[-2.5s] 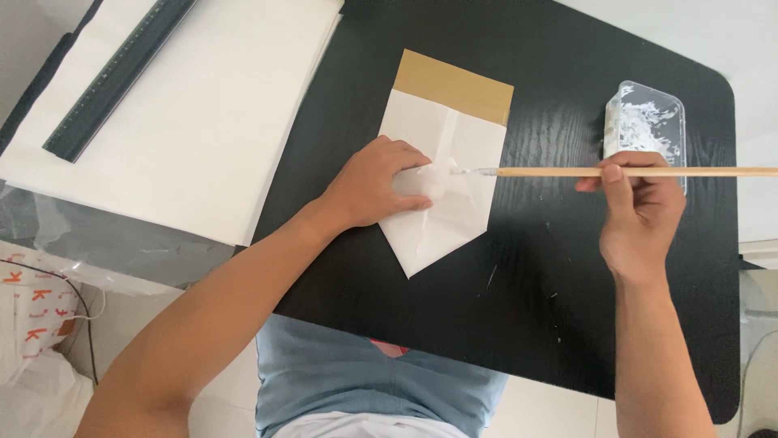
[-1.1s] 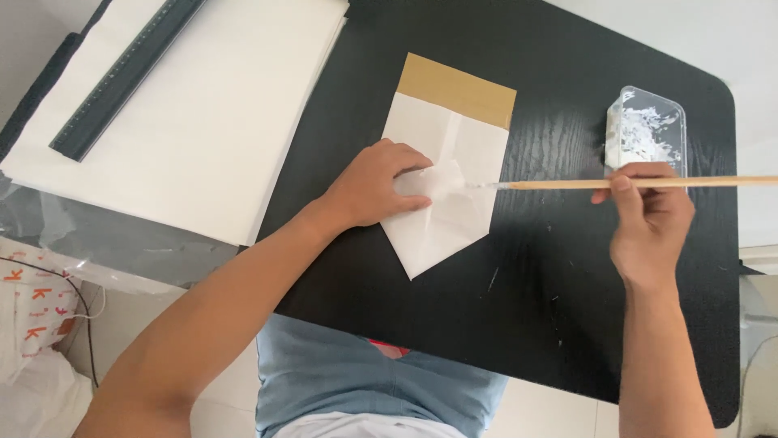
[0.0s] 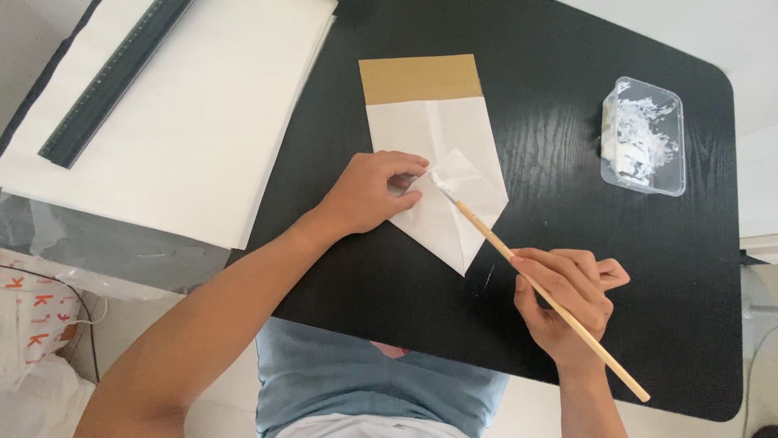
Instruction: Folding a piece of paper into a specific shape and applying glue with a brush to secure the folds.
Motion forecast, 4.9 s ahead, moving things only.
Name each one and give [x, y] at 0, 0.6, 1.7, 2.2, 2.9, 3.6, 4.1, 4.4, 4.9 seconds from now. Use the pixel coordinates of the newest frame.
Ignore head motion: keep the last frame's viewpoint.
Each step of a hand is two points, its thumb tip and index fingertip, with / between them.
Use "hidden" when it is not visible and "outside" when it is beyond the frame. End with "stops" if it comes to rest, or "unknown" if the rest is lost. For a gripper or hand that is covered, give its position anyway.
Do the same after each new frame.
long wooden glue brush: [542, 290] [548, 286] [551, 284] [551, 281] [568, 257] [633, 241] [637, 221] [627, 208] [622, 194]
left hand: [419, 194]/[426, 174] [419, 195]/[427, 174] [418, 194]/[426, 173] [416, 195]/[426, 174] [418, 196]/[423, 177] [411, 197]/[418, 173] [420, 204]/[412, 177] stops
right hand: [519, 266]/[511, 270] [525, 264]/[517, 259] [528, 260]/[520, 256] [521, 255]/[515, 254] [544, 238]/[539, 234] [626, 233]/[622, 228] [625, 215]/[617, 210] [620, 202]/[610, 202] [609, 186]/[598, 188]

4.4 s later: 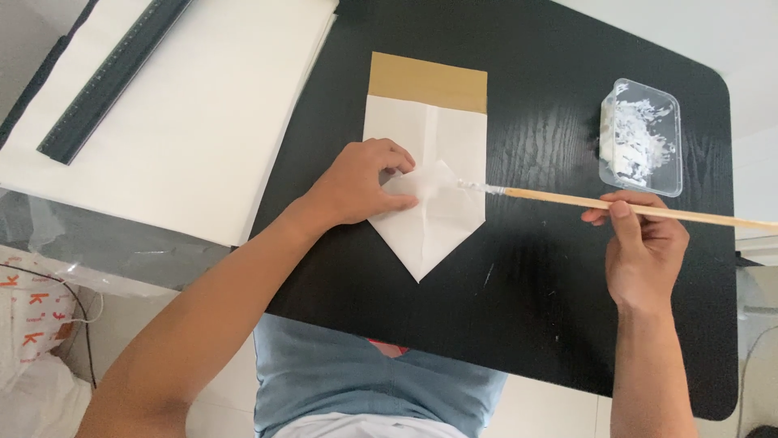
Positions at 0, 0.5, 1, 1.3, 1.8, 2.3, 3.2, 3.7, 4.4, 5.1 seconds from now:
long wooden glue brush: [625, 207] [619, 193] [619, 186] [616, 172] [619, 176] [613, 177] [616, 165] [621, 180] [625, 179] [619, 168]
right hand: [618, 201]/[608, 201] [607, 185]/[596, 187] [609, 179]/[588, 196] [603, 164]/[591, 164] [604, 167]/[593, 175] [603, 168]/[588, 179] [602, 157]/[591, 158] [609, 171]/[594, 180] [633, 173]/[618, 177] [614, 161]/[603, 163]

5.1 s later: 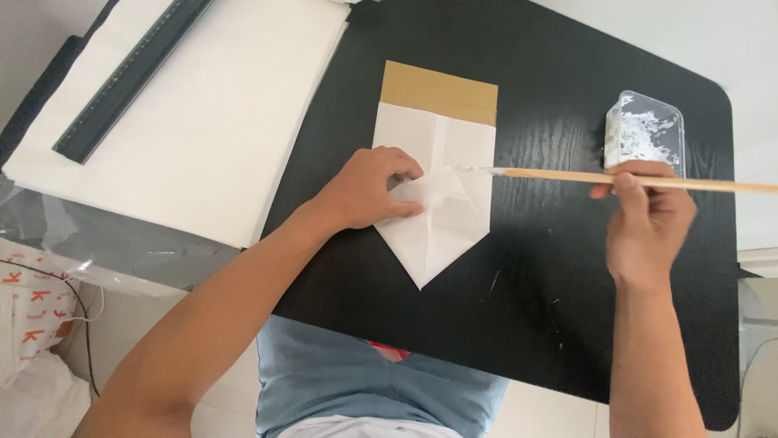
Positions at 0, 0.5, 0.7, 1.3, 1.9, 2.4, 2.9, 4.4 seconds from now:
long wooden glue brush: [627, 179] [588, 252] [583, 249] [626, 248] [635, 240] [637, 237] [640, 239] [689, 232]
left hand: [421, 210]/[420, 182] [427, 212]/[428, 185] [427, 211]/[428, 184] [424, 213]/[430, 181] [421, 213]/[428, 181] [421, 213]/[428, 181] [422, 214]/[428, 180] [421, 205]/[440, 188]
right hand: [623, 172]/[611, 174] [552, 241]/[548, 238] [549, 233]/[543, 231] [604, 231]/[602, 236] [614, 229]/[604, 226] [624, 228]/[615, 226] [633, 236]/[632, 225] unknown

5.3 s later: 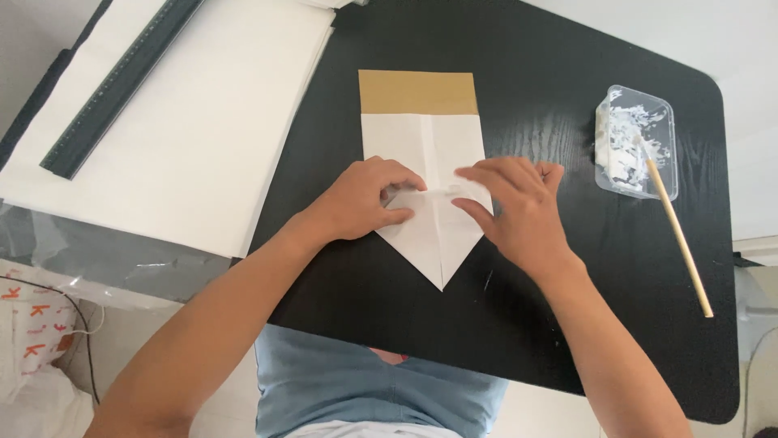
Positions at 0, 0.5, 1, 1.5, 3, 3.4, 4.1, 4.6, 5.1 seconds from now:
left hand: [412, 212]/[423, 184] [419, 213]/[427, 186] [418, 214]/[427, 204] [415, 224]/[421, 224] [416, 224]/[408, 227] [412, 222]/[418, 225] [408, 223]/[416, 224] [407, 213]/[404, 218] [411, 219]/[424, 224]
right hand: [460, 197]/[458, 176] [454, 213]/[452, 188] [461, 213]/[447, 206] [462, 223]/[447, 224] [483, 222]/[456, 218] [485, 228]/[452, 228] [489, 218]/[461, 217] [484, 220]/[459, 219] [484, 231]/[454, 227]

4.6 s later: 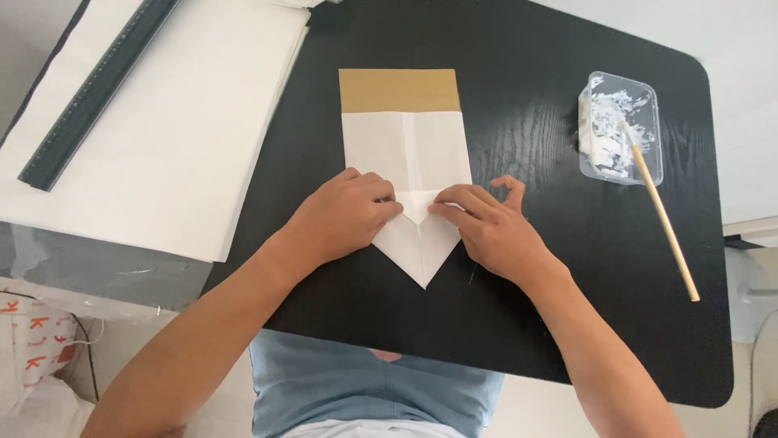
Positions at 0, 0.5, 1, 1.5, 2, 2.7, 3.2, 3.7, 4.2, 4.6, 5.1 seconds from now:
left hand: [388, 211]/[386, 216] [391, 217]/[406, 221] [390, 226]/[413, 217] [376, 277]/[381, 260] [377, 278]/[387, 255] [373, 276]/[376, 261] [430, 244]/[447, 245] [413, 280]/[417, 279] [393, 299]/[402, 297] [331, 251]/[351, 251] [359, 288]/[381, 290]
right hand: [464, 213]/[440, 214] [465, 224]/[435, 222] [485, 239]/[459, 227] [485, 271]/[465, 249] [452, 280]/[441, 279] [459, 275]/[442, 264] [486, 245]/[464, 240] stops

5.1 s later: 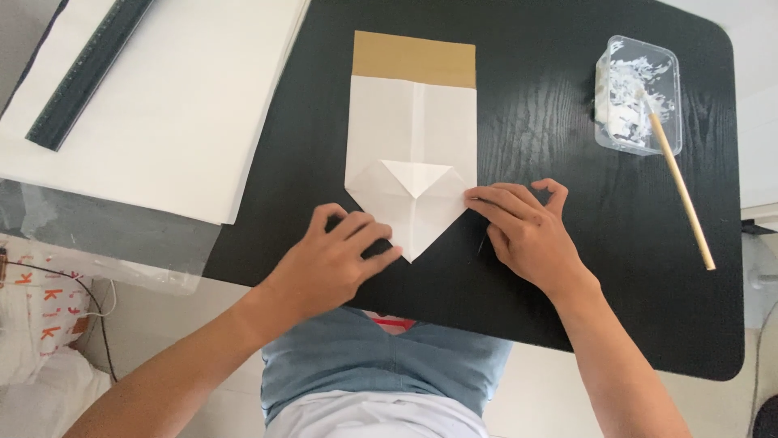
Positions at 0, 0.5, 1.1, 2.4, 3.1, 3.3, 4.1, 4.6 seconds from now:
folded white paper with brown band: [412, 137] [411, 140] [410, 141] [411, 220] [416, 239] [415, 240] [412, 162] [406, 114]
left hand: [367, 253]/[388, 256] [367, 255]/[396, 259] [374, 259]/[400, 263] [376, 315]/[385, 308] [372, 347]/[381, 336] [377, 346]/[380, 340] [398, 240]/[403, 234] [407, 180]/[418, 170]
right hand: [494, 212]/[470, 206] [466, 244]/[445, 244] [443, 262]/[425, 268] [433, 340]/[440, 307] [437, 335]/[440, 334] [438, 336]/[440, 337] [450, 245]/[446, 243] [446, 215]/[436, 192]

